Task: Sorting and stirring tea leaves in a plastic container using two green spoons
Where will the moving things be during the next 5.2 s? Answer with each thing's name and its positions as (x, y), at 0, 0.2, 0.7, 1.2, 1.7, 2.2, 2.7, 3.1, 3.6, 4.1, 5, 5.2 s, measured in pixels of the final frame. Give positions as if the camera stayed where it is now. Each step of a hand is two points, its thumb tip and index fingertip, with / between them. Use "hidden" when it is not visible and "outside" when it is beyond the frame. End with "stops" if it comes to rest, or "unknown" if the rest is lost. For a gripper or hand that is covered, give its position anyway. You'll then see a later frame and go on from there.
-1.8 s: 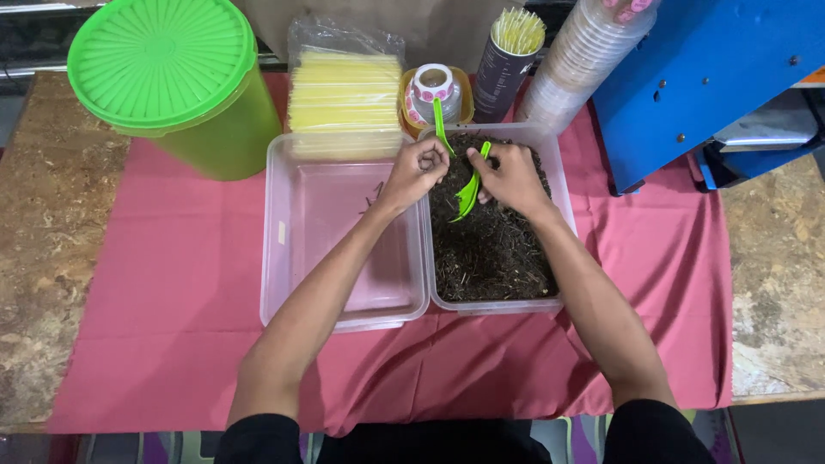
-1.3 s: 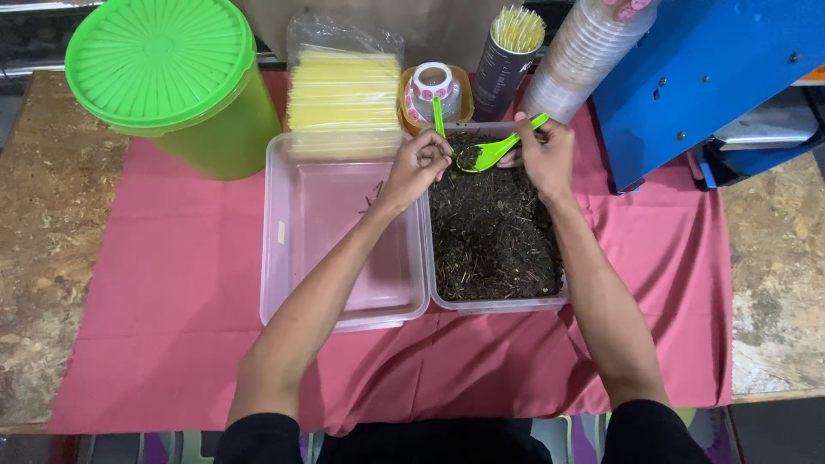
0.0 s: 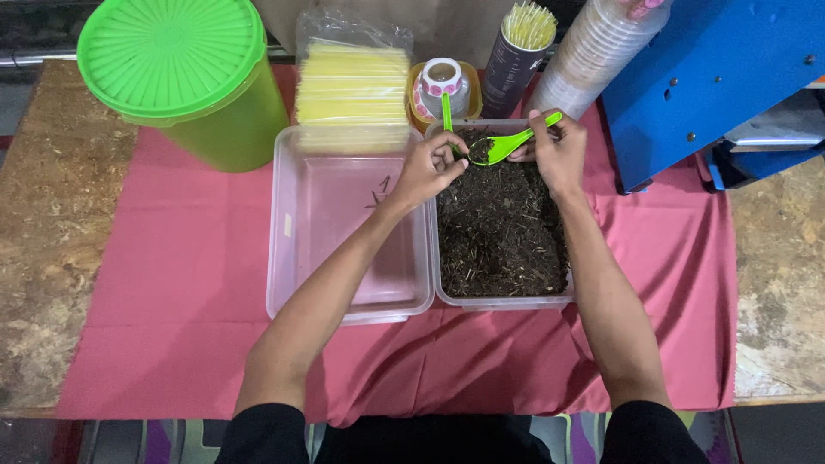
green plastic spoon: (513, 140) (514, 140) (509, 141) (506, 142) (515, 136) (513, 128) (509, 131) (509, 137) (520, 134) (511, 141) (551, 146) (549, 162)
left hand: (464, 163)/(469, 149) (465, 168)/(472, 149) (473, 172)/(483, 153) (475, 172)/(484, 163) (464, 158)/(466, 145) (467, 152)/(470, 140) (468, 149)/(472, 141) (469, 160)/(473, 150) (467, 154)/(471, 149) (430, 164)/(429, 161) (491, 167)/(495, 163) (490, 156)/(494, 156)
right hand: (535, 112)/(528, 127) (539, 112)/(530, 123) (532, 114)/(524, 118) (528, 118)/(519, 120) (537, 113)/(528, 113) (530, 116)/(523, 111) (530, 113)/(521, 112) (531, 115)/(523, 112) (544, 108)/(537, 111) (530, 113)/(523, 118) (574, 99)/(564, 102) (560, 108)/(551, 111)

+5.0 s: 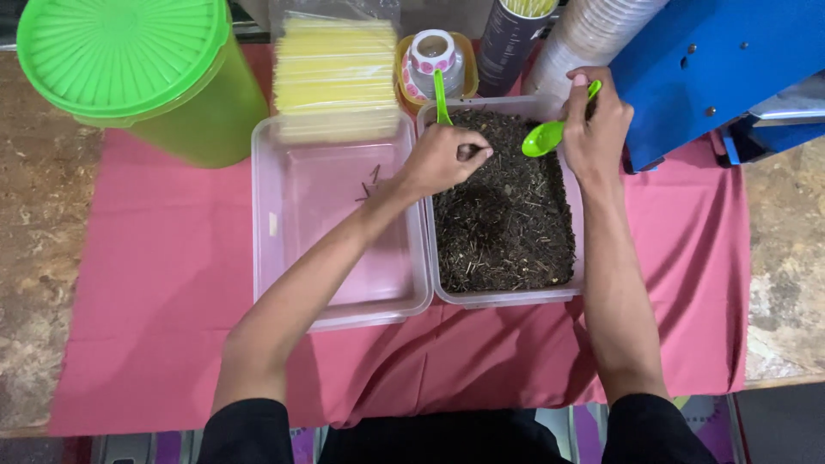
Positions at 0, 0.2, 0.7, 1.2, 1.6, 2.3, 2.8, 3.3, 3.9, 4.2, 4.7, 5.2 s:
green plastic spoon: (556, 130) (553, 147) (523, 151) (555, 142) (551, 143) (529, 131) (554, 111) (543, 168) (522, 143) (524, 133) (523, 130) (512, 135)
left hand: (490, 154)/(493, 149) (488, 143)/(493, 143) (483, 143)/(484, 144) (485, 147)/(486, 148) (485, 146)/(486, 149) (485, 145)/(485, 147) (483, 144)/(485, 148) (480, 147)/(484, 147) (484, 146)/(485, 149) (476, 144)/(486, 140) (482, 155)/(493, 137) (484, 159)/(499, 153)
right hand: (582, 76)/(570, 80) (565, 87)/(555, 90) (537, 91)/(529, 94) (563, 81)/(562, 87) (555, 93)/(561, 101) (535, 89)/(529, 98) (567, 77)/(561, 87) (530, 111)/(532, 115) (527, 94)/(521, 96) (538, 87)/(528, 89) (534, 89)/(527, 89) (518, 99)/(511, 98)

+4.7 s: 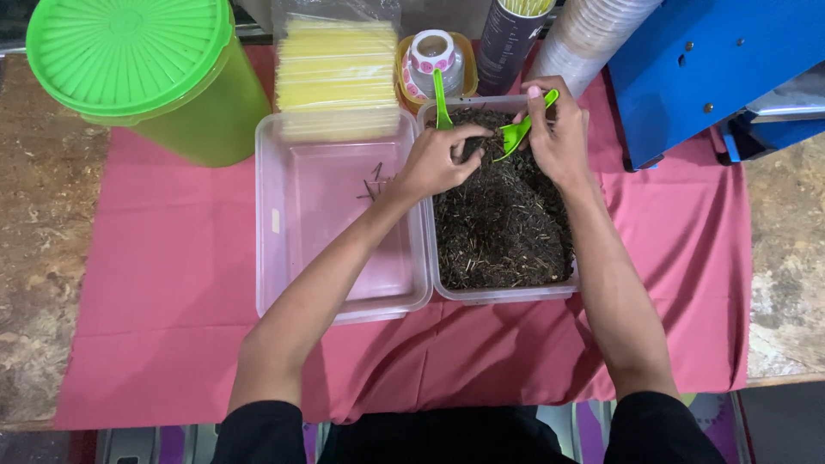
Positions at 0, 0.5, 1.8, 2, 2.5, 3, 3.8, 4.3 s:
left hand: (481, 153)/(492, 135) (483, 158)/(498, 151) (473, 133)/(473, 124) (473, 131)/(474, 127) (468, 134)/(465, 129) (466, 131)/(472, 122) (464, 131)/(467, 123) (412, 153)/(417, 148)
right hand: (531, 87)/(525, 88) (516, 97)/(509, 96) (533, 87)/(525, 89) (533, 88)/(525, 91) (529, 97)/(521, 102) (538, 91)/(527, 102) (528, 94)/(519, 108) (523, 93)/(516, 108)

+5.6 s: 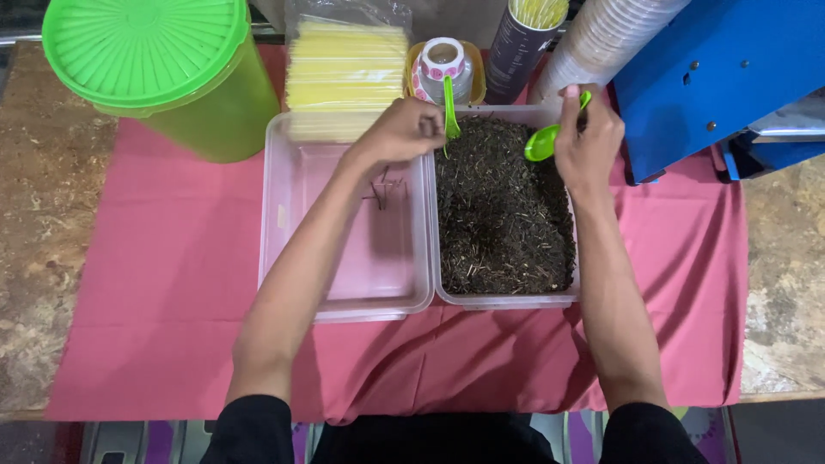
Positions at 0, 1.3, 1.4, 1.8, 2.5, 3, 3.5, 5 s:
green plastic spoon: (550, 134) (534, 168) (533, 168) (523, 151) (529, 124) (512, 169) (501, 263) (519, 109)
left hand: (443, 142)/(441, 142) (464, 155)/(467, 148) (463, 156)/(467, 150) (459, 151)/(463, 148) stops
right hand: (576, 87)/(564, 98) (522, 130)/(520, 126) (521, 129)/(519, 125) (521, 117)/(512, 116) (538, 100)/(526, 94) (518, 148)/(508, 143) (512, 252)/(496, 257) (543, 85)/(523, 92)

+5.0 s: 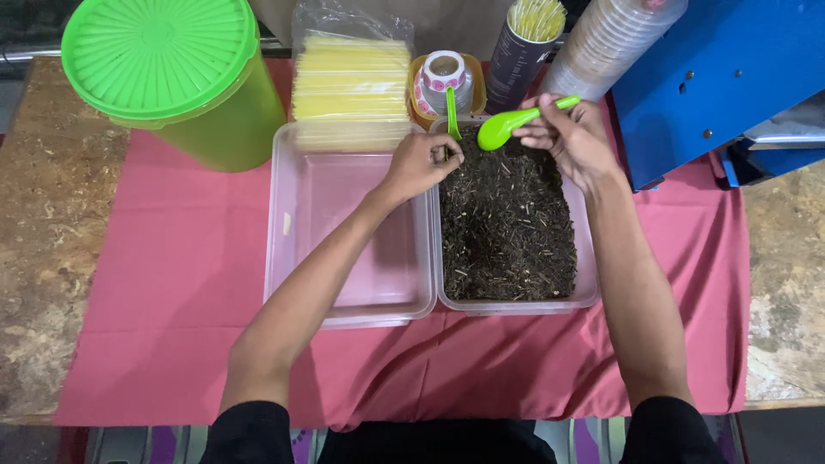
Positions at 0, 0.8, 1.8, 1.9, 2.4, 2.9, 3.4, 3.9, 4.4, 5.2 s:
green plastic spoon: (518, 120) (488, 207) (486, 200) (489, 198) (520, 146) (517, 138) (523, 126) (519, 136) (537, 134) (528, 142)
left hand: (460, 159)/(462, 157) (458, 159)/(463, 157) (461, 195)/(460, 182) (466, 186)/(464, 180) (454, 161)/(466, 141) (452, 158)/(465, 150) stops
right hand: (541, 96)/(522, 103) (491, 189)/(485, 199) (497, 188)/(488, 190) (499, 190)/(491, 190) (536, 143)/(532, 140) (531, 144)/(523, 143) (538, 136)/(523, 135) (533, 147)/(517, 146) (555, 136)/(543, 147) (545, 144)/(530, 151)

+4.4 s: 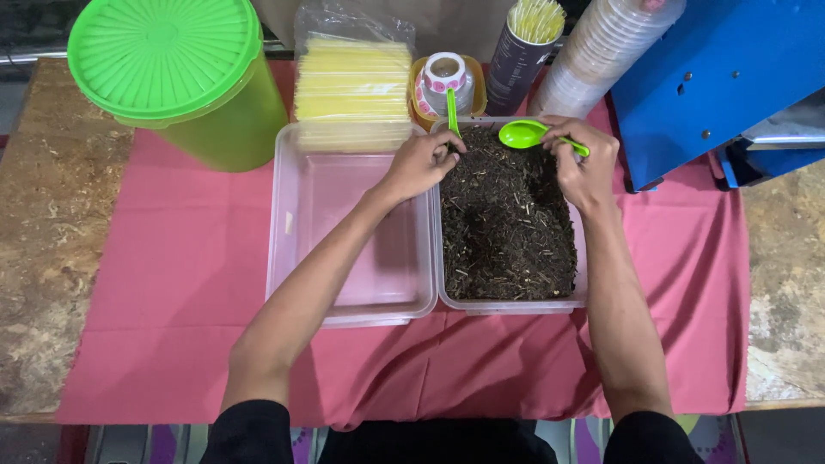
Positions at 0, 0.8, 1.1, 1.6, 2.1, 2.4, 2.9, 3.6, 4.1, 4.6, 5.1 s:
green plastic spoon: (538, 134) (529, 142) (529, 142) (522, 143) (524, 152) (531, 145) (518, 130) (504, 137) (504, 140) (510, 138) (510, 134)
right hand: (555, 135)/(543, 146) (545, 143)/(530, 150) (547, 144)/(531, 150) (544, 146)/(528, 146) (542, 148)/(527, 151) (548, 141)/(533, 145) (539, 118)/(523, 118) (518, 133)/(506, 125) (512, 137)/(501, 130) (520, 133)/(510, 127) (528, 132)/(519, 126)

